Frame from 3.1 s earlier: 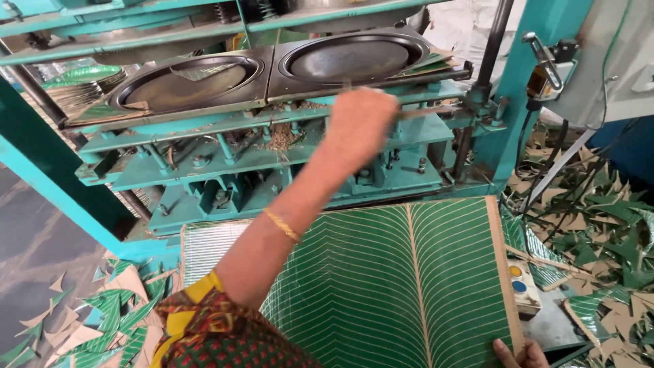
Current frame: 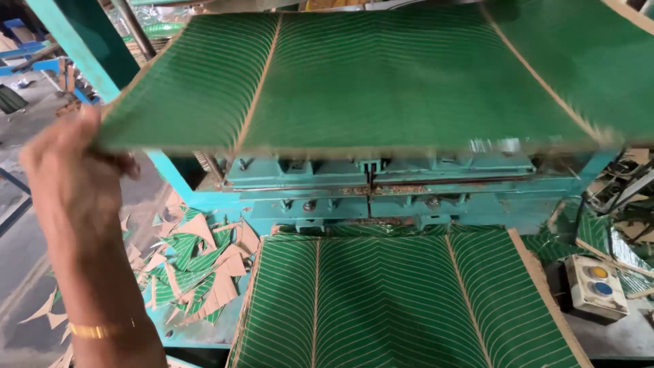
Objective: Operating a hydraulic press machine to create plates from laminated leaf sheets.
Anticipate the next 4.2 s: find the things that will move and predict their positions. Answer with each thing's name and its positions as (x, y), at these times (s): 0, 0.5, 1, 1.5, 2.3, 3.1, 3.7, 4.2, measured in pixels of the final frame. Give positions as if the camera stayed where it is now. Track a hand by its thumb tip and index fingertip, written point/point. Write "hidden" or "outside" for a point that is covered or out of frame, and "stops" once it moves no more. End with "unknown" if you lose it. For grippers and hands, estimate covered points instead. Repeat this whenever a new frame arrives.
green leaf-print laminated sheet: (383, 80) (378, 36) (379, 25) (371, 39) hidden hidden hidden hidden
left hand: (93, 120)/(108, 125) (166, 58)/(163, 65) (165, 47)/(164, 54) (163, 77)/(159, 81) (224, 295)/(212, 273) (287, 287)/(264, 271) (287, 288)/(264, 274) (287, 290)/(260, 276)

